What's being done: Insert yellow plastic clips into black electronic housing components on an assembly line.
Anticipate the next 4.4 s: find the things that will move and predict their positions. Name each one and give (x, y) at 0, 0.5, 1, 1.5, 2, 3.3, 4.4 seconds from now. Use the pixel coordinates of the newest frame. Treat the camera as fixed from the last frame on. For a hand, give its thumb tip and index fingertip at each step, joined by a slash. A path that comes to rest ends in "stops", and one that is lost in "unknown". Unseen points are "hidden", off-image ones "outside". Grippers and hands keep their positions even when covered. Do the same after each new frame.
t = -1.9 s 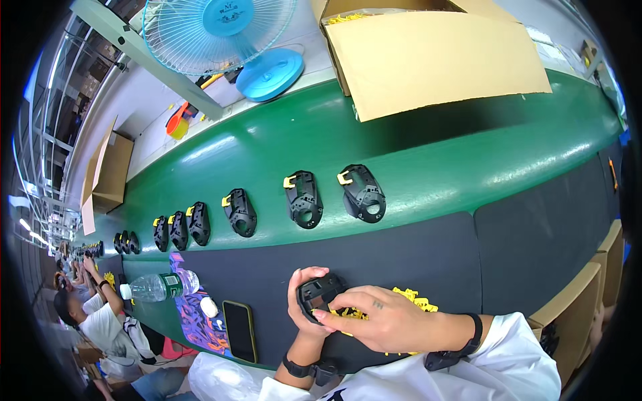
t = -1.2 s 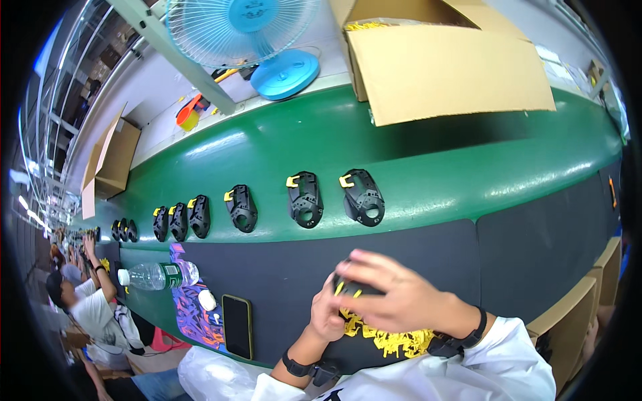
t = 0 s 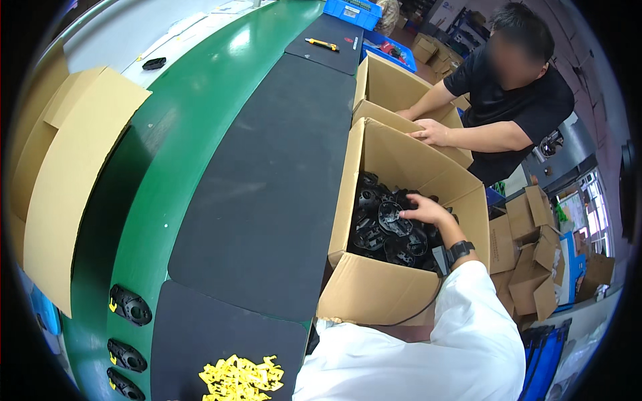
black oval housing shell: (394, 218) (379, 225) (388, 152) (331, 169) stops
left hand: outside/(168, 400) outside/(174, 400) outside/(180, 397) (174, 398)/(181, 394) (171, 395)/(176, 390) (172, 386)/(178, 381) (176, 391)/(180, 385)
right hand: (399, 216)/(405, 194) (376, 235)/(379, 209) (378, 154)/(376, 135) (371, 148)/(375, 135) (369, 224)/(353, 195) (360, 225)/(348, 211) (365, 225)/(359, 215)

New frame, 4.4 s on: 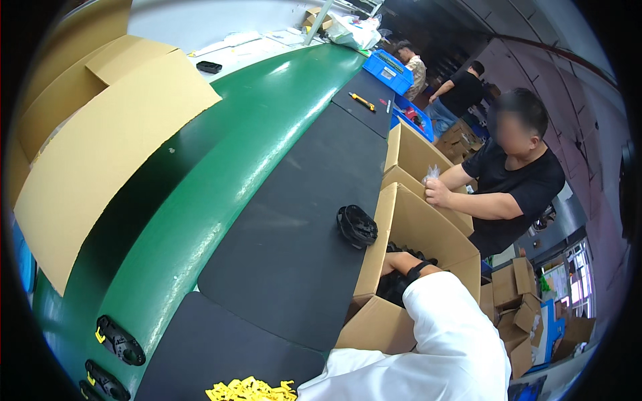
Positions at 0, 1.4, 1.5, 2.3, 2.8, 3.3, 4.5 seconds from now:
right hand: (376, 283)/(370, 273) (378, 275)/(375, 254) (374, 280)/(369, 253) (384, 287)/(375, 271) (379, 288)/(374, 266) (366, 280)/(368, 267) (372, 284)/(373, 271)

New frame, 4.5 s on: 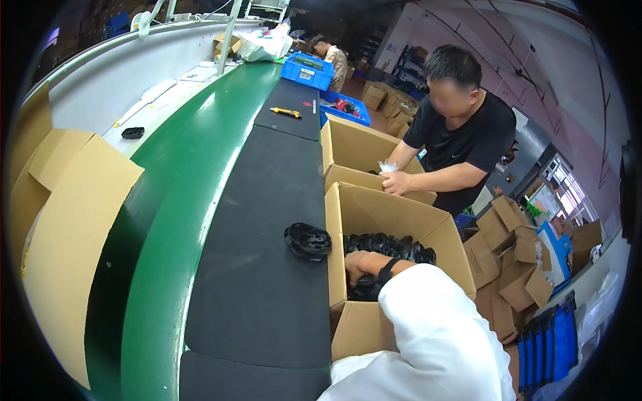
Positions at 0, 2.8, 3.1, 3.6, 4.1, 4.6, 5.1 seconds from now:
black oval housing shell: hidden (266, 216) (255, 210) (250, 217) (245, 229) (236, 246) (211, 318)
right hand: (354, 284)/(351, 271) (286, 242)/(275, 227) (287, 224)/(264, 222) (279, 226)/(257, 227) (274, 234)/(252, 236) (264, 254)/(253, 253) (262, 332)/(238, 332)

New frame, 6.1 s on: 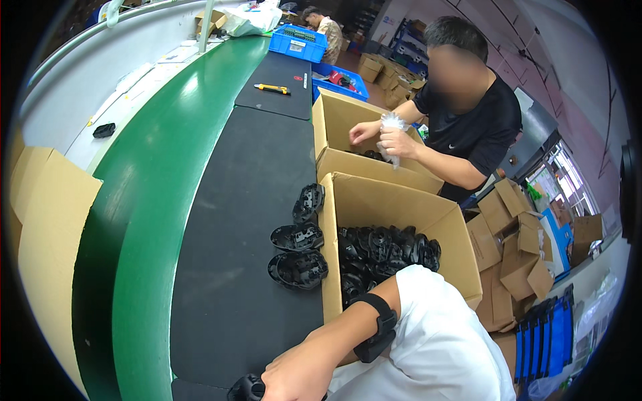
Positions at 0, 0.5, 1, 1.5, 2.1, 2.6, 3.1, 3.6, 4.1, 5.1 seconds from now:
black oval housing shell: (247, 390) (240, 379) (242, 339) (250, 327) (242, 319) (241, 288) (243, 286) (245, 284) (249, 280) (238, 285)
black oval housing shell: hidden hidden hidden hidden (269, 341) (269, 341) (276, 334) (284, 326) (286, 321) (289, 319)
handful of black housing shells: hidden hidden hidden hidden hidden hidden hidden (355, 252) (362, 246) (271, 248)
left hand: outside outside outside/(259, 372) (300, 374)/(270, 346) (288, 358)/(260, 331) (273, 319)/(255, 303) (277, 312)/(257, 307) (275, 312)/(264, 303) (268, 310)/(264, 301) (267, 310)/(263, 301)
right hand: outside outside (281, 356)/(271, 347) (286, 345)/(280, 335) (369, 257)/(355, 251) (360, 284)/(351, 245) (354, 276)/(352, 249) (354, 278)/(349, 252) (373, 255)/(373, 243) (338, 227)/(331, 212)

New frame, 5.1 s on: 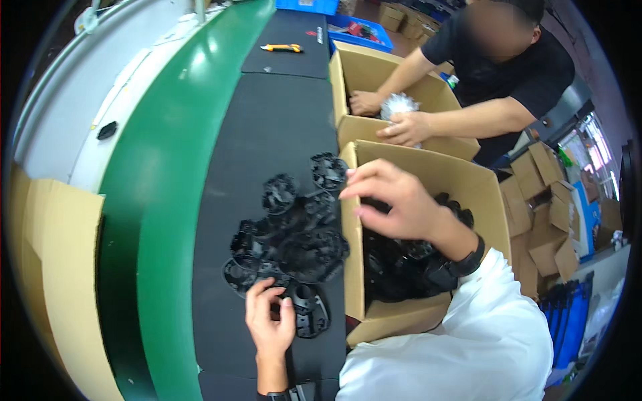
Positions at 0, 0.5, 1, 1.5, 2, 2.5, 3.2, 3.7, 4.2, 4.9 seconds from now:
bunch of black housing shells: hidden hidden hidden hidden (410, 236) (408, 242) (401, 240) (401, 234) (399, 236) (413, 256)
left hand: (285, 300)/(281, 292) (308, 311)/(294, 293) (300, 310)/(292, 295) (297, 308)/(290, 296) (295, 308)/(290, 297) (295, 307)/(290, 296) (294, 306)/(290, 297) (293, 305)/(289, 297) (293, 305)/(289, 297) (303, 301)/(300, 293)
right hand: (360, 214)/(351, 198) (419, 275)/(404, 234) (413, 257)/(404, 222) (404, 242)/(401, 210) (398, 242)/(405, 219) (401, 252)/(397, 226) (394, 243)/(395, 224) (393, 243)/(395, 219) (391, 244)/(389, 231) (401, 268)/(398, 257)

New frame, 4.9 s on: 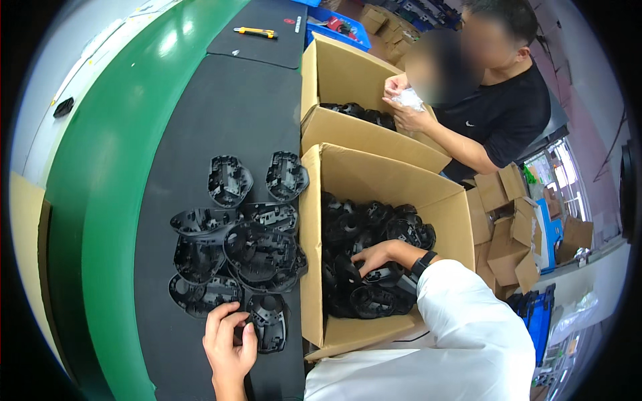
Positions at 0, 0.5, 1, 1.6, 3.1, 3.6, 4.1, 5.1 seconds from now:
black oval housing shell: (267, 322) (267, 322) (267, 322) (267, 322) (267, 322) (267, 322) (267, 322) outside
bunch of black housing shells: (369, 269) hidden hidden hidden (357, 261) (368, 234) (220, 179) (145, 364)
left hand: (250, 326)/(247, 318) (264, 306)/(256, 299) (258, 286)/(247, 283) (260, 284)/(249, 282) (255, 316)/(244, 305) (261, 327)/(248, 316) (247, 339)/(234, 328) outside
right hand: (355, 283)/(352, 268) (306, 259)/(301, 252) (273, 259)/(269, 250) (277, 263)/(269, 251) (381, 247)/(352, 236) (441, 210)/(354, 147) (224, 180)/(236, 130) (289, 318)/(245, 323)

